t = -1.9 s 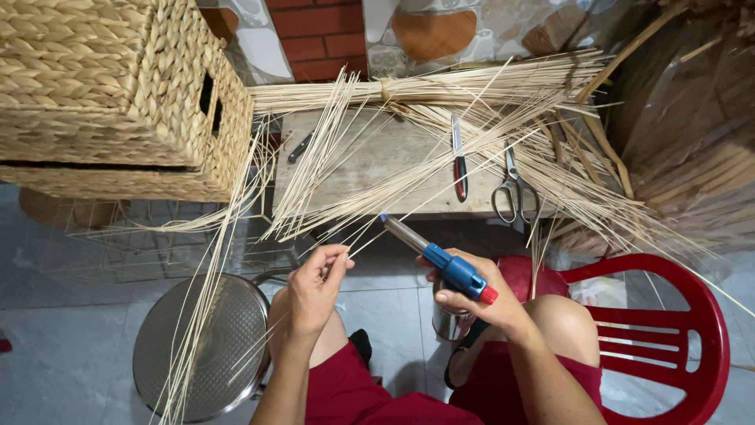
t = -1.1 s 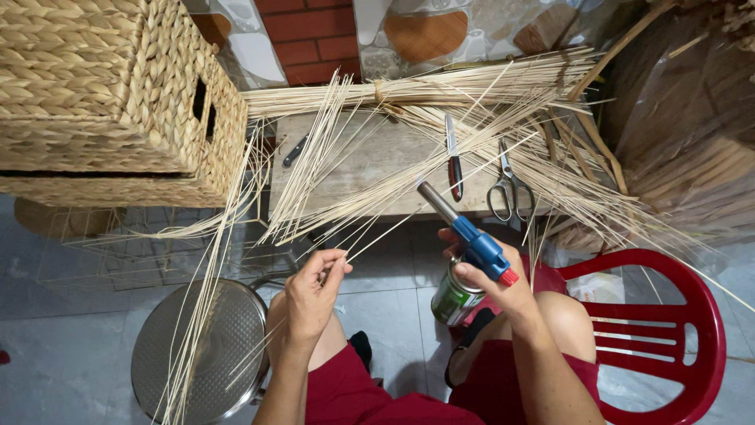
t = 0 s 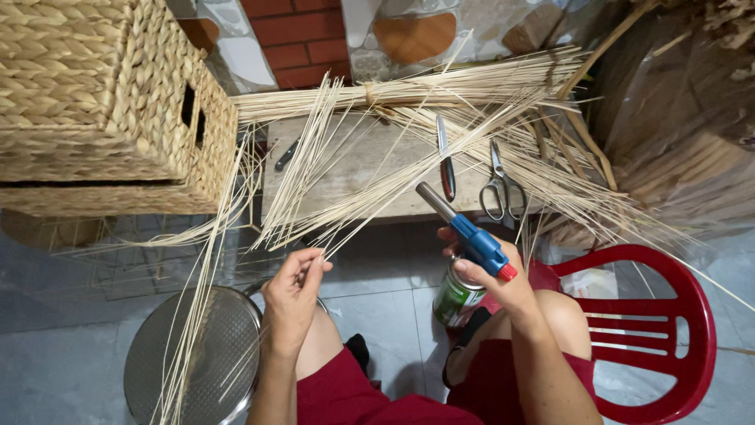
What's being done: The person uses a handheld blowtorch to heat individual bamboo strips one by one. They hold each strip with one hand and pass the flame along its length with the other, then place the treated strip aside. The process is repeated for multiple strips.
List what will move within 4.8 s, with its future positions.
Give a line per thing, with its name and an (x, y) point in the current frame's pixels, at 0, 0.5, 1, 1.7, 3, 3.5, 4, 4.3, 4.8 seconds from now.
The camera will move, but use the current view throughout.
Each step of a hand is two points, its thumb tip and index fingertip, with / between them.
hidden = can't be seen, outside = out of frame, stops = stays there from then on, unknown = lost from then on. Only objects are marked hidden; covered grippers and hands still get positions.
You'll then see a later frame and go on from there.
blue blowtorch on green gas canister: (472, 255) (498, 240) (521, 228) (508, 241) (467, 244) (441, 280) (462, 252) (449, 264) (456, 258)
pair of thin bamboo strips: (387, 187) (387, 196) (392, 198) (383, 199) (401, 220) (376, 185) (394, 188) (391, 189) (383, 184)
left hand: (321, 260)/(321, 249) (315, 268)/(314, 257) (309, 281)/(308, 268) (310, 276)/(310, 264) (333, 302)/(335, 295) (326, 277)/(325, 268) (330, 280)/(329, 272) (330, 279)/(329, 271) (328, 273)/(327, 266)
right hand: (458, 266)/(453, 229) (485, 238)/(482, 209) (511, 224)/(511, 198) (500, 246)/(490, 213) (459, 247)/(454, 207) (432, 304)/(412, 269) (449, 261)/(441, 227) (439, 281)/(426, 246) (444, 271)/(433, 238)

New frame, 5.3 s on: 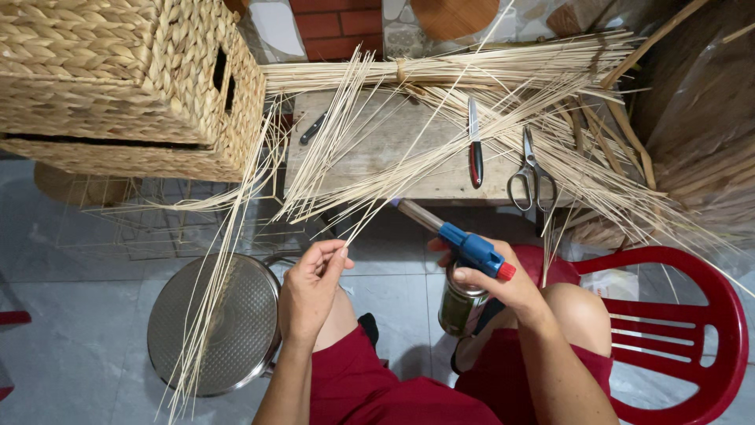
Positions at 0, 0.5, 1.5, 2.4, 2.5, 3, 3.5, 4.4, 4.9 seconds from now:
blue blowtorch on green gas canister: (470, 260) (486, 247) (468, 245) (472, 255) (477, 248) (474, 251) (461, 269) (480, 241) (481, 233)
pair of thin bamboo strips: (403, 165) (413, 166) (469, 180) (403, 166) (404, 165) (422, 158) (414, 158) (394, 152) (186, 226)
left hand: (344, 252)/(345, 243) (362, 255)/(365, 242) (374, 277)/(379, 271) (364, 248)/(367, 240) (364, 249)/(367, 240) (365, 252)/(368, 243) (364, 245)/(366, 237) (321, 252)/(322, 243) (141, 364)/(138, 354)
right hand: (457, 278)/(442, 243) (478, 257)/(468, 218) (454, 255)/(445, 218) (459, 266)/(450, 229) (462, 259)/(453, 227) (458, 258)/(451, 224) (445, 293)/(431, 259) (469, 253)/(460, 220) (470, 238)/(460, 205)

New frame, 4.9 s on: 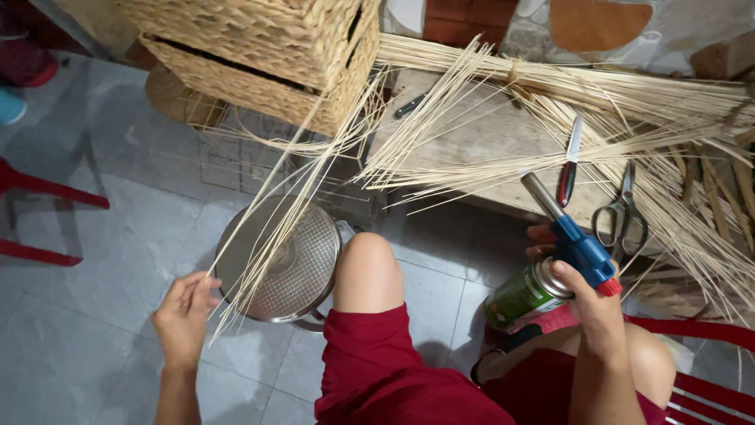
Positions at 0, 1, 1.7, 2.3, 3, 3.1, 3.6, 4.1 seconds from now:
blue blowtorch on green gas canister: (566, 262) (594, 275) (603, 290) (609, 297) (624, 300) (625, 299) (630, 297) (601, 294)
thin bamboo strip: hidden hidden hidden hidden (562, 174) (565, 172) (577, 170) (607, 200)
left hand: (206, 282)/(206, 273) (261, 264)/(254, 250) (352, 208)/(350, 211) (388, 175)/(384, 160) (447, 219)/(446, 211) (451, 214)/(449, 208) (449, 212)/(452, 204) (444, 260)/(453, 254)
right hand: (555, 264)/(550, 228) (588, 279)/(582, 239) (592, 296)/(592, 258) (595, 300)/(596, 263) (609, 301)/(615, 269) (609, 299)/(615, 266) (619, 292)/(625, 262) (586, 295)/(592, 257)

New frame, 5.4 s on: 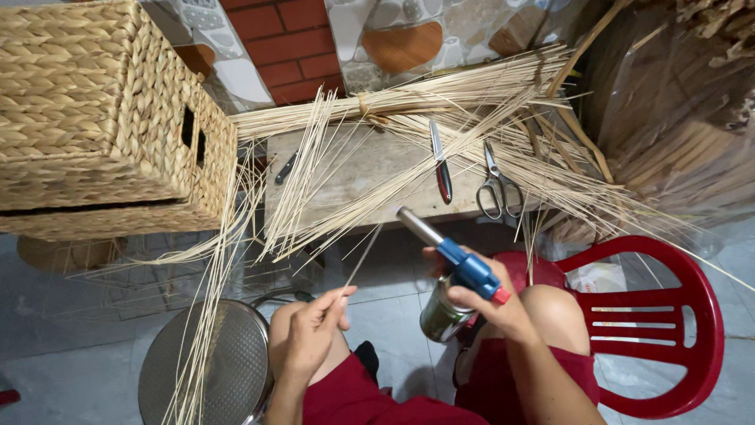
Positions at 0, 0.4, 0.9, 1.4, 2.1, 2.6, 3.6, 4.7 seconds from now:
blue blowtorch on green gas canister: (465, 277) (473, 275) (484, 268) (506, 252) (490, 265) (475, 279) (448, 297) (464, 270)
thin bamboo strip: (407, 183) (403, 184) (422, 180) (447, 180) (434, 182) (428, 180) (407, 192) (427, 204)
left hand: (346, 299)/(353, 283) (329, 308)/(334, 292) (332, 315)/(337, 300) (337, 325)/(344, 307) (330, 322)/(338, 306) (334, 311)/(340, 296) (348, 282)/(352, 266) (322, 318)/(327, 306)
right hand: (449, 296)/(435, 254) (460, 288)/(448, 247) (470, 278)/(461, 238) (496, 257)/(491, 220) (480, 275)/(469, 237) (463, 294)/(449, 253) (438, 322)/(418, 282) (454, 282)/(443, 241)

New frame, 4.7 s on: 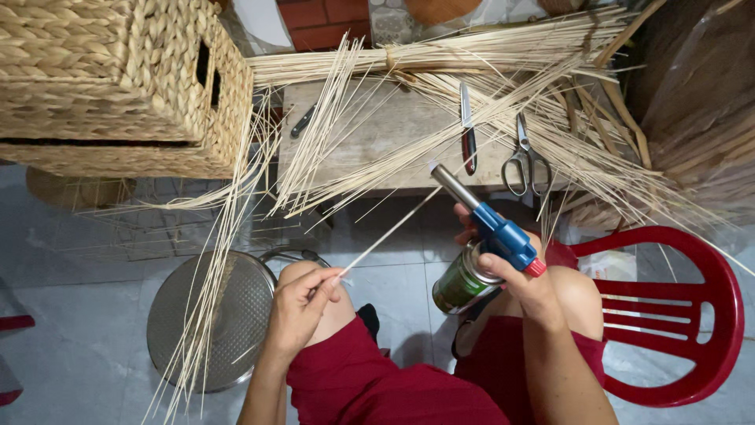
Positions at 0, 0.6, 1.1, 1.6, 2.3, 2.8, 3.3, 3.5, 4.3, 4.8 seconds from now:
blue blowtorch on green gas canister: (491, 248) (459, 278) (491, 251) (461, 261) (474, 257) (462, 270) (478, 258) (457, 264) (472, 263) (464, 269)
thin bamboo strip: (454, 175) (427, 164) (433, 165) (484, 178) (434, 162) (423, 156) (457, 160) (483, 173) (412, 152) (414, 150)
left hand: (335, 283)/(341, 271) (336, 261)/(339, 248) (341, 265)/(344, 252) (384, 271)/(389, 257) (344, 262)/(346, 250) (345, 251)/(348, 240) (367, 257)/(370, 244) (391, 262)/(394, 249) (347, 264)/(354, 253) (347, 259)/(353, 248)
right hand: (479, 260)/(470, 215) (443, 304)/(426, 263) (477, 259)/(469, 221) (446, 280)/(435, 231) (463, 277)/(448, 228) (448, 293)/(432, 253) (466, 275)/(452, 230) (443, 284)/(431, 238) (462, 284)/(444, 239) (448, 292)/(431, 250)

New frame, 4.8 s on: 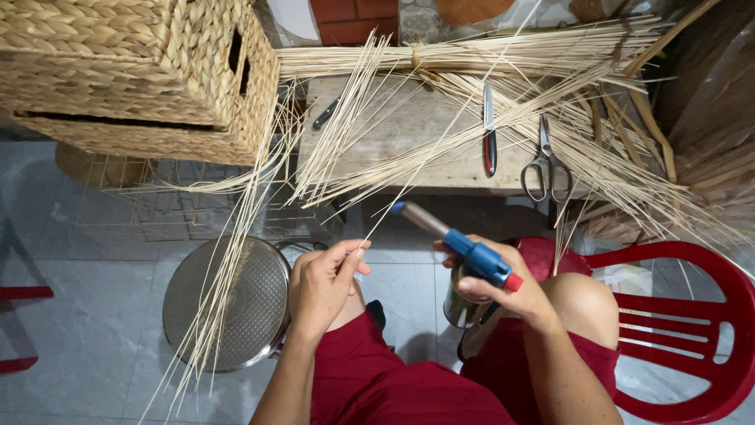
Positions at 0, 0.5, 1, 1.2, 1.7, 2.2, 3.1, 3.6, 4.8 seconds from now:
blue blowtorch on green gas canister: (477, 268) (480, 264) (454, 283) (459, 278) (486, 245) (526, 231) (573, 248) (585, 254) (531, 250)
thin bamboo strip: (434, 146) (419, 141) (411, 142) (413, 142) (410, 153) (236, 228) hidden hidden hidden
thin bamboo strip: hidden hidden hidden hidden hidden hidden hidden (505, 121) (515, 158)
left hand: (361, 251)/(367, 241) (355, 249)/(364, 232) (357, 247)/(361, 237) (357, 245)/(362, 237) (317, 275)/(325, 267) (185, 345)/(191, 339) (360, 220)/(362, 209) (419, 195)/(414, 181) (397, 274)/(404, 263)
right hand: (459, 289)/(444, 247) (465, 281)/(452, 238) (437, 310)/(420, 268) (440, 303)/(424, 263) (474, 255)/(466, 219) (521, 236)/(509, 193) (562, 247)/(561, 213) (569, 257)/(576, 242) (517, 258)/(521, 213)

